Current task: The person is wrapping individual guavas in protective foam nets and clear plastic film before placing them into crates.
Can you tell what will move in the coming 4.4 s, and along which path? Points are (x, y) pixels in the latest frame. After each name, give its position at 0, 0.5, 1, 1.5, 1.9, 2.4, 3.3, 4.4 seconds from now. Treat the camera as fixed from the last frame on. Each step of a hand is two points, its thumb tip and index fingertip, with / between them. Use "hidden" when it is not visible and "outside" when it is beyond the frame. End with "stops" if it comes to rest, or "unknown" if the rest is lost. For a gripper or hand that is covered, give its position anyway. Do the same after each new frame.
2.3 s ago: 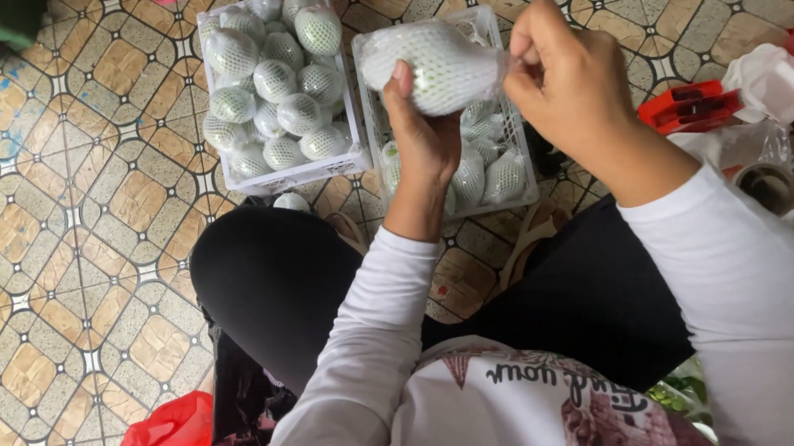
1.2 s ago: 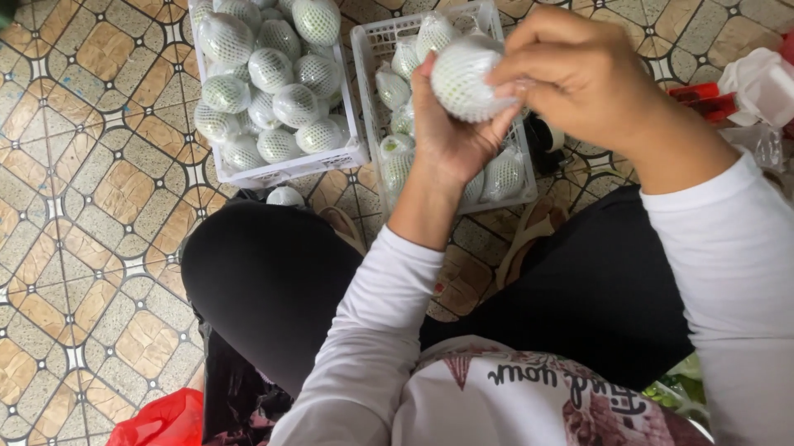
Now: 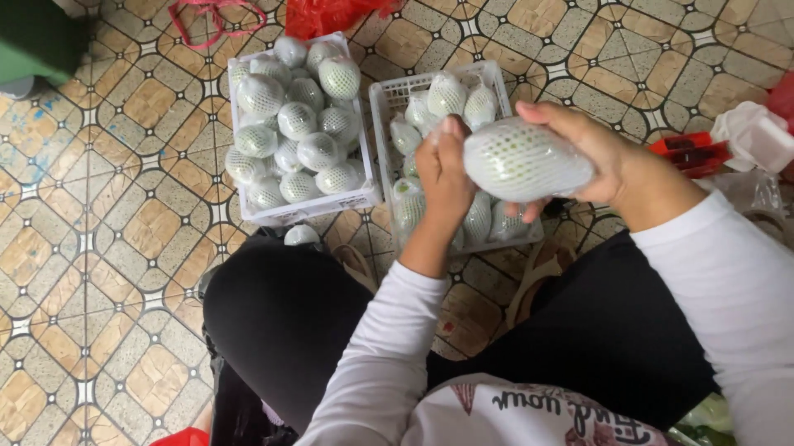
guava in white foam net and clear film: (524, 160) (518, 122) (522, 117) (547, 97) (524, 128) (481, 120) (502, 126) (465, 134)
left hand: (449, 124)/(473, 152) (443, 118)/(466, 148) (444, 119)/(463, 142) (515, 143)/(523, 150) (548, 176)/(494, 88) (513, 142)/(460, 98) (505, 131)/(490, 93) (448, 117)/(462, 129)
right hand: (525, 103)/(487, 143) (547, 78)/(512, 101) (580, 55)/(500, 110) (564, 47)/(522, 89) (534, 74)/(532, 98) (480, 153)/(478, 123) (520, 137)/(516, 138) (554, 201)/(555, 212)

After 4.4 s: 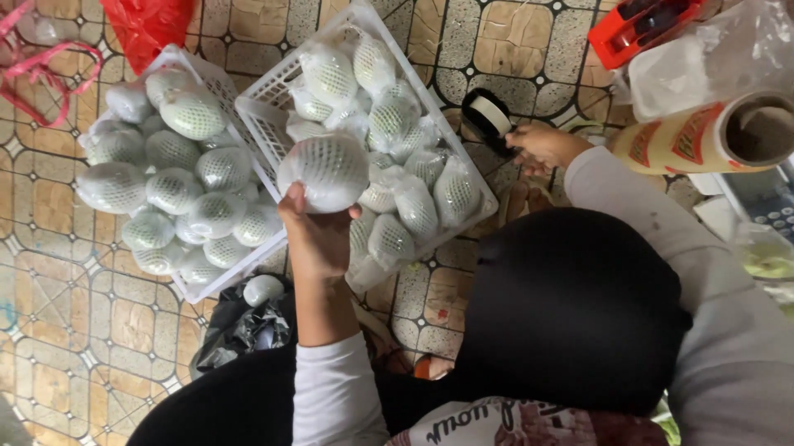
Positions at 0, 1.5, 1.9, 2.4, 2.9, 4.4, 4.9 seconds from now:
guava in white foam net and clear film: (324, 172) (336, 180) (354, 207) (424, 314) (441, 328) (301, 336) (318, 318)
black tape dispenser: (490, 121) (485, 118) (450, 142) stops
left hand: (282, 176)/(323, 159) (301, 182)/(330, 161) (347, 228)/(337, 169) (428, 343)/(434, 269) (379, 377)/(433, 242) (392, 411)/(151, 423) (394, 345)/(274, 275)
right hand: (503, 136)/(512, 142) (518, 154)/(522, 161) (500, 145)/(500, 154) (508, 349)/(407, 260) (478, 336)/(398, 258) (335, 354)/(309, 217) (357, 321)/(331, 301)

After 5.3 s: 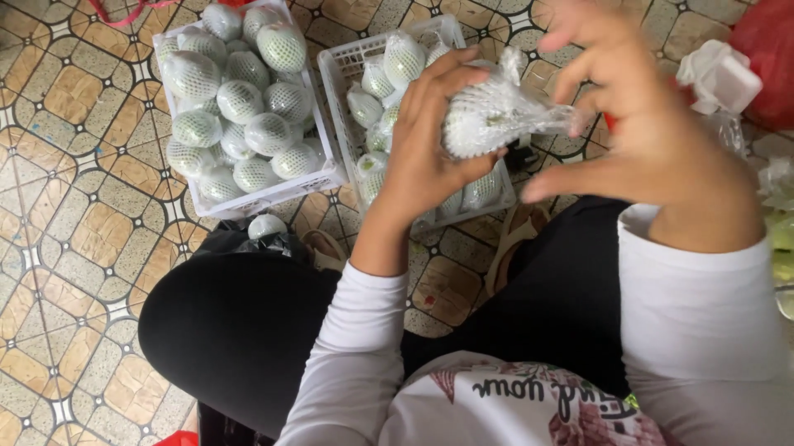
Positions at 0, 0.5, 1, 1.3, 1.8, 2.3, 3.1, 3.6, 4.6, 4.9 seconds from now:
guava in white foam net and clear film: (481, 111) (502, 182) (460, 138) (478, 164) (478, 118) (487, 116) (493, 106) (490, 177) (479, 164) (503, 148)
left hand: (507, 152)/(485, 73) (535, 174)/(526, 147) (428, 91)/(454, 112) (425, 116)/(428, 131) (410, 106)/(435, 135) (411, 116)/(427, 129) (425, 94)/(442, 125) (472, 130)/(483, 147) (465, 154)/(444, 150) (491, 131)/(484, 134)
right hand: (544, 171)/(562, 67) (488, 144)/(482, 147) (455, 194)/(439, 93) (481, 164)/(442, 141) (494, 115)/(466, 80) (509, 63)/(473, 84) (496, 131)/(485, 65) (480, 205)/(439, 115) (474, 188)/(458, 149) (493, 172)/(483, 123)

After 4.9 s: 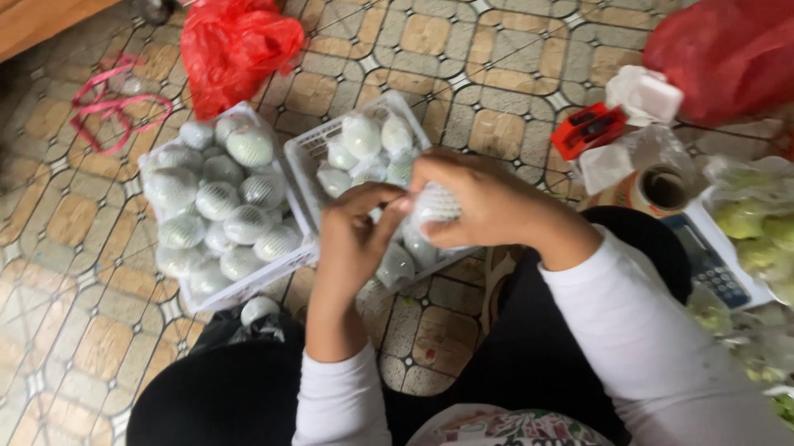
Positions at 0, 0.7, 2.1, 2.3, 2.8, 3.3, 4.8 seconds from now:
guava in white foam net and clear film: (435, 211) (407, 193) (338, 202) (337, 204) (339, 200) (363, 172) (309, 230)
left hand: (418, 201)/(414, 203) (368, 183)/(416, 159) (325, 175)/(356, 154) (325, 178)/(357, 155) (321, 176)/(353, 158) (339, 162)/(360, 141) (381, 208)/(347, 158)
right hand: (435, 231)/(416, 192) (413, 188)/(390, 125) (504, 193)/(503, 202) (505, 195)/(504, 205) (511, 204)/(516, 214) (456, 107)/(460, 118) (382, 193)/(367, 126)

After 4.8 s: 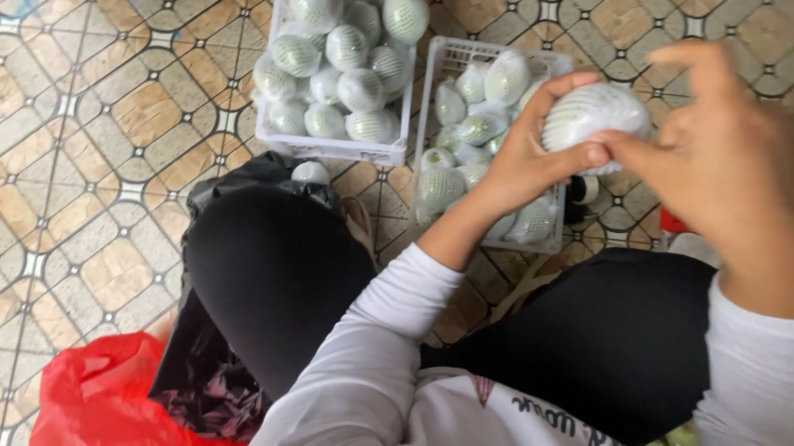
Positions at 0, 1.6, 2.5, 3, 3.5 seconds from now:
guava in white foam net and clear film: (595, 126) outside stops
guava in white foam net and clear film: (506, 78) (506, 78) (695, 77) (610, 91) (564, 110)
left hand: (605, 154)/(593, 81) (502, 52)/(477, 23) (670, 136)/(670, 42) (531, 55)/(618, 60) (522, 98)/(565, 73)
right hand: (606, 140)/(663, 61) (670, 163)/(671, 140) outside/(727, 54) (575, 134)/(658, 59) (655, 128)/(706, 76)

